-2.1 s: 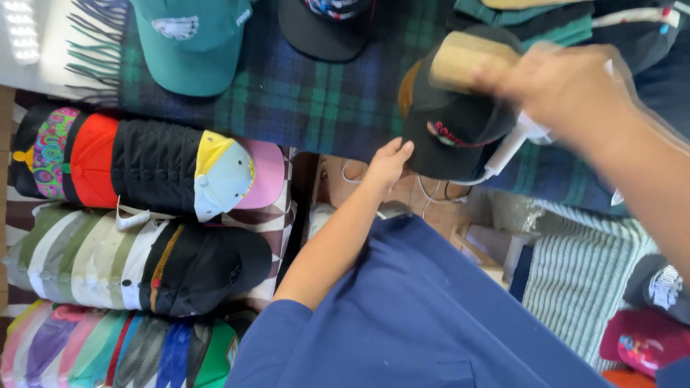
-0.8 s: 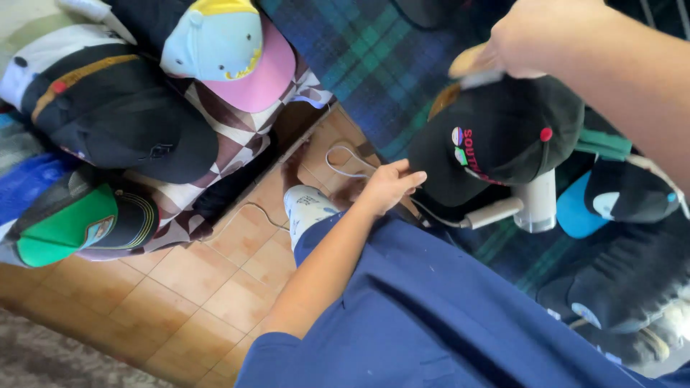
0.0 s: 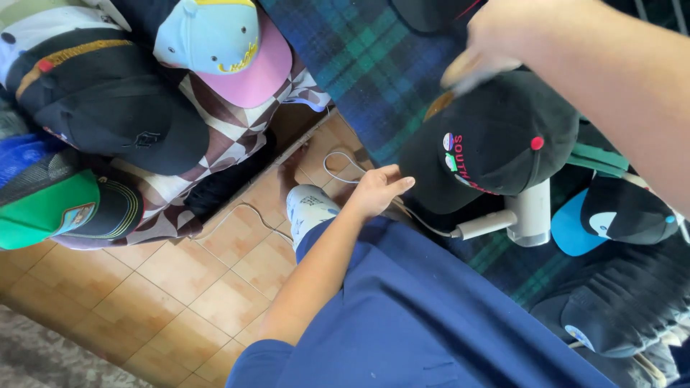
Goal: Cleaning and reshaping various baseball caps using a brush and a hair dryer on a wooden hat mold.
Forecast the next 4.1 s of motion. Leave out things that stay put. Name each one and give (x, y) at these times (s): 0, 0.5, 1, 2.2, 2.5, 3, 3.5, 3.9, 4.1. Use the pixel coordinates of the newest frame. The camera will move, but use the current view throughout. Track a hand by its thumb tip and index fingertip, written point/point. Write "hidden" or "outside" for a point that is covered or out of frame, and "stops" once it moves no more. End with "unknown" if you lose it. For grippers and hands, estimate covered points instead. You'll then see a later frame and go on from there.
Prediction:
wooden bristle brush: (470, 69) (538, 33) (688, 75) (589, 290) outside outside outside (620, 227) (640, 200)
left hand: (408, 182)/(412, 172) (404, 171)/(405, 168) (416, 138)/(416, 119) (443, 120)/(451, 76) (442, 123)/(453, 77) (432, 126)/(437, 96) (437, 97)/(434, 102) (423, 65)/(435, 99) (406, 58)/(426, 105)
right hand: (473, 64)/(467, 76) (529, 50)/(510, 48) (617, 124)/(627, 89) (433, 261)/(459, 248) (584, 191)/(615, 170) (582, 115)/(577, 103) (560, 187)/(600, 169) (452, 235)/(480, 219) (434, 223)/(441, 206)

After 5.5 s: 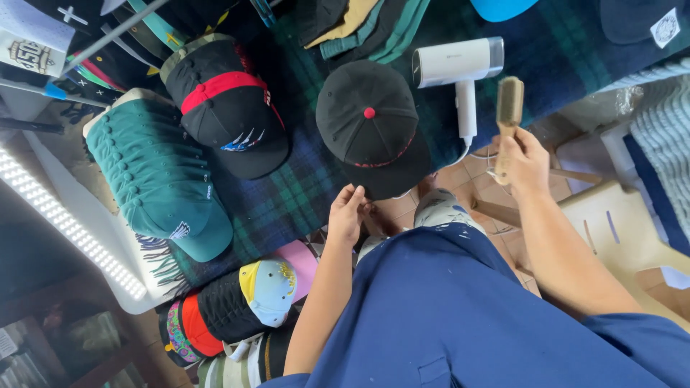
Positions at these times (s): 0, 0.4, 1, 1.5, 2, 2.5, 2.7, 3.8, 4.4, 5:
wooden bristle brush: (508, 116) (528, 70) (518, 80) stops
white handheld hair dryer: (458, 63) (458, 63) (460, 58) (450, 34) (456, 46) (432, 17) (418, 8) (356, 75) (270, 126) (274, 146)
left hand: (360, 188)/(361, 188) (360, 181)/(362, 180) (405, 149)/(360, 146) (416, 133)/(356, 140) (410, 144)/(357, 144) (410, 151)/(354, 148) (415, 147)/(354, 148) (389, 174)/(341, 171) (369, 204)/(345, 192) (359, 230)/(341, 225)
right hand: (506, 138)/(509, 125) (535, 85)/(539, 74) (460, 94)/(468, 90) (476, 72)/(470, 56) (495, 78)/(479, 54) (481, 46)/(460, 17) (475, 40)/(450, 13) (425, 64)/(382, 43) (311, 99)/(279, 96) (288, 125)/(268, 122)

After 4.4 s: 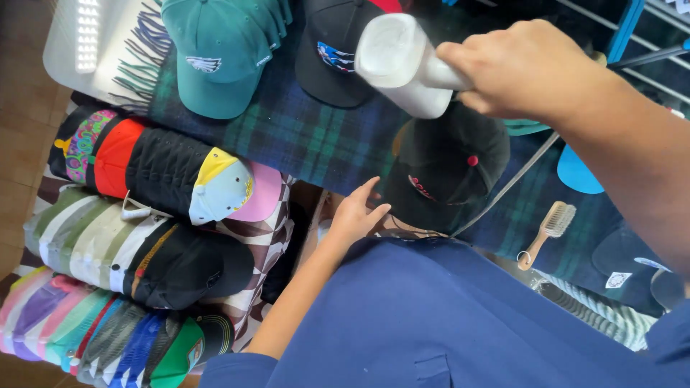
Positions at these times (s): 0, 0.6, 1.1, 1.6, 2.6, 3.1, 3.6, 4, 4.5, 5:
white handheld hair dryer: (403, 67) (371, 83) (436, 44) (520, 57) (577, 170) (583, 215) (501, 233) (467, 223) (386, 229) (385, 237)
left hand: (385, 210)/(376, 180) (352, 217)/(341, 197) (364, 209)/(353, 190) (383, 202)/(372, 180) (404, 178)/(402, 166) (399, 172)/(403, 175) (389, 166)/(404, 178) (385, 167)/(401, 182) (366, 165)/(389, 191) (356, 163)/(382, 184)
right hand: (471, 91)/(454, 57) (412, 83)/(399, 61) (478, 58)/(477, 34) (558, 100)/(554, 76) (570, 218)/(579, 200) (543, 258)/(577, 250) (459, 264)/(495, 268) (419, 249)/(447, 257) (382, 264)/(405, 246) (375, 273)/(399, 252)

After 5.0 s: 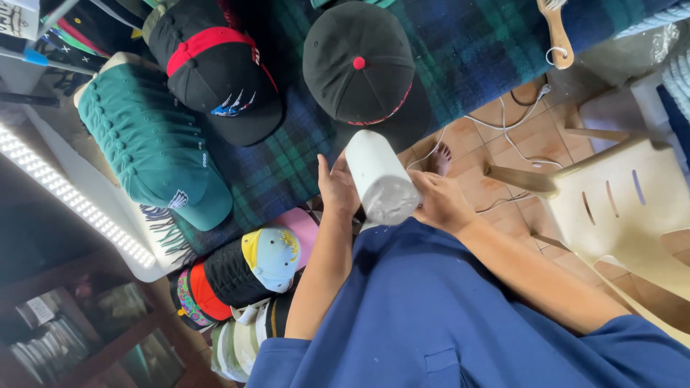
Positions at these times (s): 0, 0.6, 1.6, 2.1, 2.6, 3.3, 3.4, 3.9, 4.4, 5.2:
white handheld hair dryer: (381, 177) (372, 174) (365, 166) (379, 169) (361, 108) (314, 42) (274, 64) (264, 137) (299, 167) (350, 191)
left hand: (316, 154)/(352, 145) (337, 158)/(354, 151) (409, 164)/(393, 166) (417, 174)/(386, 178) (379, 143)/(325, 133) (335, 92)/(282, 79) (302, 95)/(257, 88) (293, 157)/(271, 152) (320, 181)/(314, 177) (379, 198)/(375, 195)
right hand: (408, 206)/(403, 174) (399, 200)/(395, 172) (418, 82)/(411, 86) (332, 86)/(321, 84) (324, 41)/(313, 48) (334, 27)/(329, 25) (332, 26)/(326, 27) (309, 35)/(297, 35) (313, 81)/(297, 79) (326, 96)/(314, 99)

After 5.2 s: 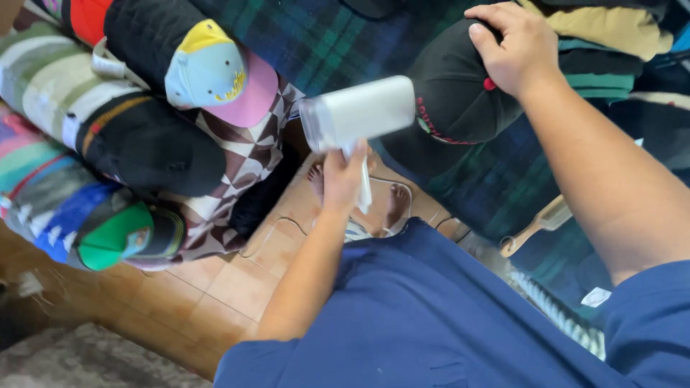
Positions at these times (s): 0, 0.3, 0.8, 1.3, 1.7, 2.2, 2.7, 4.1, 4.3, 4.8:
white handheld hair dryer: (358, 112) (376, 171) (474, 204) (539, 198) (471, 225) (390, 101) (357, 102) (494, 208) (432, 209) (402, 198)
left hand: (363, 150)/(361, 145) (388, 203)/(380, 189) (474, 233)/(454, 202) (522, 214)/(541, 199) (459, 250)/(448, 220) (376, 111)/(361, 97) (363, 130)/(342, 113) (475, 235)/(482, 200) (423, 240)/(409, 202) (417, 229)/(374, 192)
right hand: (480, 32)/(472, 18) (480, 37)/(483, 33) (516, 19)/(524, 36) (526, 36)/(529, 46) (529, 38)/(531, 44) (529, 28)/(538, 39) (501, 20)/(511, 31) (484, 29)/(493, 43) (482, 30)/(495, 48) (529, 71)/(529, 52)

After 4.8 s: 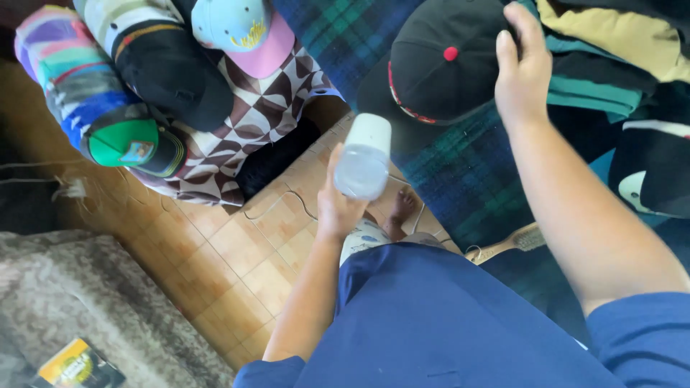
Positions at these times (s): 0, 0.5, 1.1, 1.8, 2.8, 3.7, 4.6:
white handheld hair dryer: (364, 156) (540, 158) outside outside outside (612, 77) (579, 40)
left hand: (376, 189)/(338, 146) (469, 182)/(482, 138) (501, 15)/outside outside outside (394, 11)/(398, 24) (413, 8)/(419, 24)
right hand: (504, 37)/(506, 17) (460, 191)/(468, 168) (588, 101)/(556, 100) outside outside (522, 130)/(539, 148) (495, 94)/(482, 89)

